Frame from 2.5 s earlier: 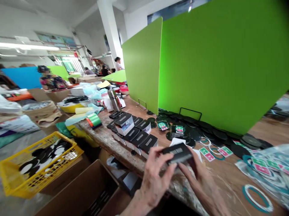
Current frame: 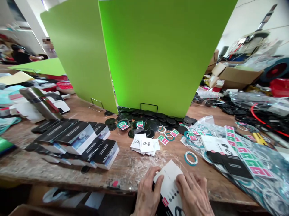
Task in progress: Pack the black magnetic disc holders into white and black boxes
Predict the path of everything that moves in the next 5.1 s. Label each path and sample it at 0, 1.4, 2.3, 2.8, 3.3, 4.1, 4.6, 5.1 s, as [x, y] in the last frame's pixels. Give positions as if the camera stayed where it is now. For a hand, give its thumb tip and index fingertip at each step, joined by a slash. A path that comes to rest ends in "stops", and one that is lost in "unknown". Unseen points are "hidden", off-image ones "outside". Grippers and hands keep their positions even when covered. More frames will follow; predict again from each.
black and white product box: [171, 187] [161, 177] [161, 176] [162, 178] [161, 169] [144, 171] [143, 169] [150, 172]
bagged magnetic holder with teal ring: [139, 127] [139, 127] [139, 127] [139, 127] [139, 127] [140, 126] [164, 158] [159, 169]
left hand: [161, 178]/[162, 172] [154, 183]/[155, 171] [157, 185]/[153, 164] [157, 185]/[154, 163] [156, 184]/[146, 155] [138, 189]/[134, 159] [139, 185]/[136, 155] [151, 187]/[148, 156]
right hand: [184, 185]/[177, 184] [176, 171]/[172, 154] [169, 167]/[165, 168] [177, 180]/[165, 169] [171, 166]/[168, 166] [139, 131]/[136, 123] [167, 169]/[158, 150] [160, 180]/[159, 156]

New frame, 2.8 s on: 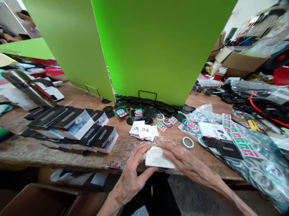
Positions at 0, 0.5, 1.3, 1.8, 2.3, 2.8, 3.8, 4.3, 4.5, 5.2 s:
black and white product box: [159, 159] [157, 151] [142, 155] [142, 153] [147, 154] [148, 156] [151, 153] [164, 150] stops
bagged magnetic holder with teal ring: [137, 114] [137, 114] [137, 114] [161, 142] [156, 152] [158, 151] [147, 156] [162, 152] stops
black round disc: hidden hidden hidden hidden hidden hidden hidden hidden [141, 115] [151, 111]
white instruction leaflet: [145, 131] [145, 131] [145, 131] [145, 131] [145, 131] [145, 131] [145, 131] [145, 131] [146, 130] [161, 115]
left hand: [154, 166]/[152, 147] [153, 165]/[143, 140] [136, 169]/[132, 144] [137, 166]/[134, 140] [148, 167]/[145, 140] [146, 167]/[147, 144] [153, 166]/[148, 145] [143, 127]/[141, 121] [145, 113]/[143, 111] [148, 107]/[147, 108]
right hand: [173, 160]/[162, 151] [167, 148]/[165, 149] [137, 119]/[133, 110] [164, 152]/[156, 135] [157, 161]/[156, 141] [164, 147]/[160, 142] [158, 166]/[147, 161] [173, 127]/[169, 125] [151, 133]/[148, 123] [164, 114]/[165, 116]

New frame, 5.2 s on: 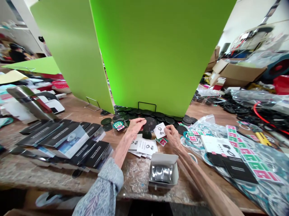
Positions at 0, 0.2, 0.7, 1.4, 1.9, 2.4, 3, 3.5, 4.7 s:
black and white product box: [163, 172] [163, 172] [163, 172] [164, 171] [164, 169] [165, 174] [163, 176] [164, 175] [74, 145]
bagged magnetic holder with teal ring: [161, 173] [161, 173] [161, 173] [164, 178] [165, 178] [166, 178] hidden hidden hidden
black round disc: [149, 124] [153, 130] [176, 132] [162, 172] hidden hidden hidden hidden hidden
white instruction leaflet: [160, 130] [160, 127] [186, 129] hidden hidden hidden hidden hidden hidden
left hand: [147, 120]/[146, 121] [151, 126]/[150, 127] [154, 143]/[153, 138] [158, 172]/[157, 159] [158, 171]/[156, 159] [157, 177]/[156, 165] [158, 186]/[161, 167] [154, 183]/[161, 173] [69, 154]/[60, 148]
right hand: [164, 128]/[165, 130] [162, 128]/[162, 129] [181, 135]/[178, 129] [174, 171]/[163, 162] [165, 182]/[161, 170] [176, 175]/[174, 161] [172, 186]/[168, 172] [177, 186]/[168, 171] [87, 141]/[85, 131]

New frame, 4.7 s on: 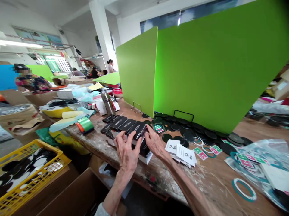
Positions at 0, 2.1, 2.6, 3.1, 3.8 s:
black and white product box: [280, 183] [229, 200] [254, 197] [216, 177] [218, 176]
left hand: [140, 137]/[135, 132] [201, 186]/[200, 182] unknown
right hand: [146, 132]/[144, 124] [231, 208]/[217, 196] [219, 187]/[210, 174] [217, 188]/[204, 183] [218, 185]/[214, 165]

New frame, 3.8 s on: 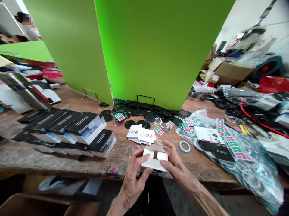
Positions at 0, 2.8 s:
black and white product box: [154, 160] [141, 161]
bagged magnetic holder with teal ring: [119, 117] [173, 155]
left hand: [149, 168]/[150, 158] [134, 169]/[130, 148]
right hand: [165, 159]/[164, 143] [171, 166]/[170, 149]

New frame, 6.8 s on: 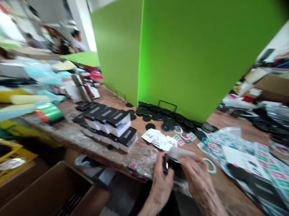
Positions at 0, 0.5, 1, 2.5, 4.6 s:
black and white product box: [177, 163] [180, 161] [182, 169] [179, 171] [220, 183]
black and white product box: [128, 139] [128, 139] [128, 139] [128, 139] [136, 139]
bagged magnetic holder with teal ring: [174, 166] [176, 166] [178, 170] hidden hidden
left hand: [175, 166]/[171, 152] [173, 175]/[170, 157] [175, 177]/[172, 160] [171, 179]/[175, 166] [139, 147]/[137, 138]

